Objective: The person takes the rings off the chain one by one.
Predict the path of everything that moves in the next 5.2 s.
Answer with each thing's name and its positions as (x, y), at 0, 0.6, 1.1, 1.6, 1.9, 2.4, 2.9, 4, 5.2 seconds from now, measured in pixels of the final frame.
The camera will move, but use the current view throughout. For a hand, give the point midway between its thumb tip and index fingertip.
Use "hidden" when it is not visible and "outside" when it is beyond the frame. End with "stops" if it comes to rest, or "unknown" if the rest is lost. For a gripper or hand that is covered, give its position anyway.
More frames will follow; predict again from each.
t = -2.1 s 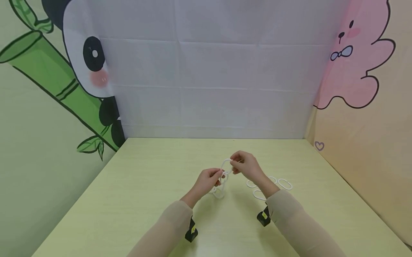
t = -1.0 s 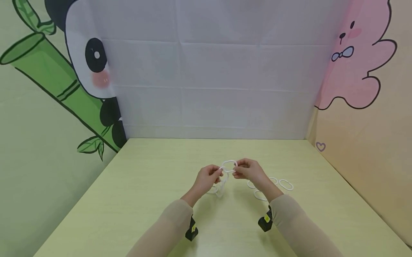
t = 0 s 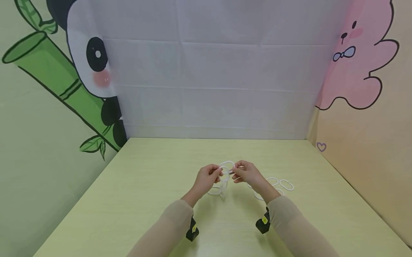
white oval plastic ring: (227, 167) (225, 168) (226, 168) (235, 162) (241, 159) (249, 157) (255, 161) (259, 172) (258, 176)
right hand: (227, 169) (225, 170) (226, 170) (234, 165) (241, 162) (248, 160) (254, 162) (257, 174) (259, 176)

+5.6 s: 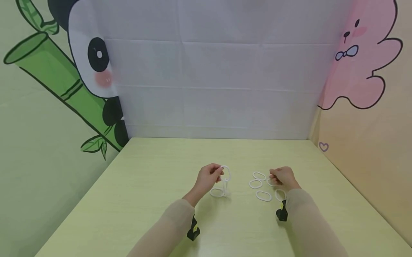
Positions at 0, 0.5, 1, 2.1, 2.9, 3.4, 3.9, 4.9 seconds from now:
white oval plastic ring: (225, 173) (226, 174) (225, 174) (226, 173) (227, 175) (228, 177) (226, 174) (230, 167)
right hand: (264, 172) (266, 160) (257, 147) (228, 154) (221, 169) (223, 170) (222, 168) (228, 162)

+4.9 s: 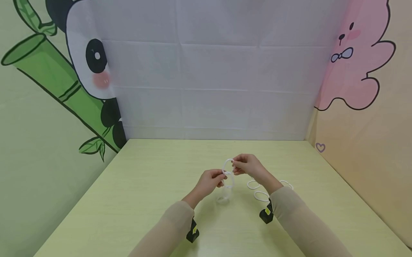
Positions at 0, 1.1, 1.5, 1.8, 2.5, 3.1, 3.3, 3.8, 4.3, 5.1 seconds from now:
white oval plastic ring: (229, 167) (227, 171) (228, 172) (228, 171) (228, 169) (231, 165) (235, 160) (240, 160) (241, 165) (239, 177)
right hand: (227, 163) (224, 173) (224, 174) (224, 173) (223, 171) (226, 164) (230, 161) (237, 160) (237, 165) (236, 176)

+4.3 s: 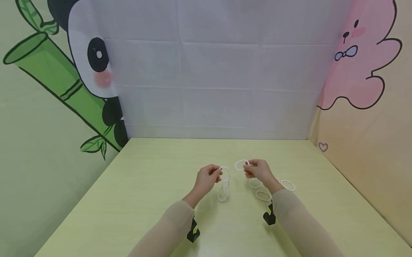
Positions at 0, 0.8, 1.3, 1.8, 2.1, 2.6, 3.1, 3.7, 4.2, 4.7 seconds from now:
white oval plastic ring: (242, 165) (240, 177) (242, 182) (241, 183) stops
right hand: (238, 165) (237, 176) (237, 179) (237, 180) (237, 181) (238, 180) (243, 165) (239, 157) (228, 157) (220, 165)

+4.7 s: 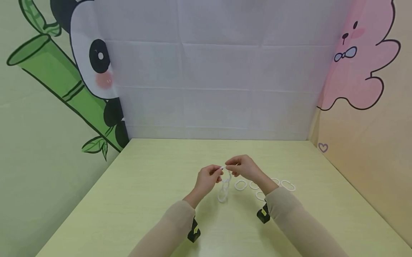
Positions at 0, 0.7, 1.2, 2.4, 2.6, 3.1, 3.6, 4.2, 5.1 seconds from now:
white oval plastic ring: (225, 174) (226, 175) (226, 173) (225, 168) (225, 168) (228, 164) (228, 165) (226, 169) (228, 170)

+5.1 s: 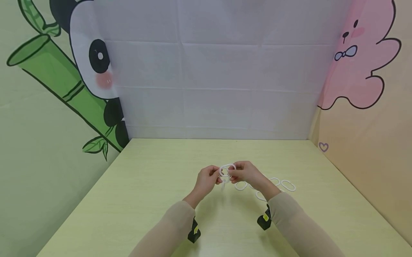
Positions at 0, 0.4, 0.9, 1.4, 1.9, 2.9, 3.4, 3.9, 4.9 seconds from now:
white oval plastic ring: (227, 170) (231, 170) (235, 167) (244, 171) (247, 179) (246, 191) (247, 193) (246, 195) (245, 198)
right hand: (223, 172) (225, 171) (232, 164) (241, 168) (242, 174) (241, 184) (242, 187) (242, 191) (242, 193)

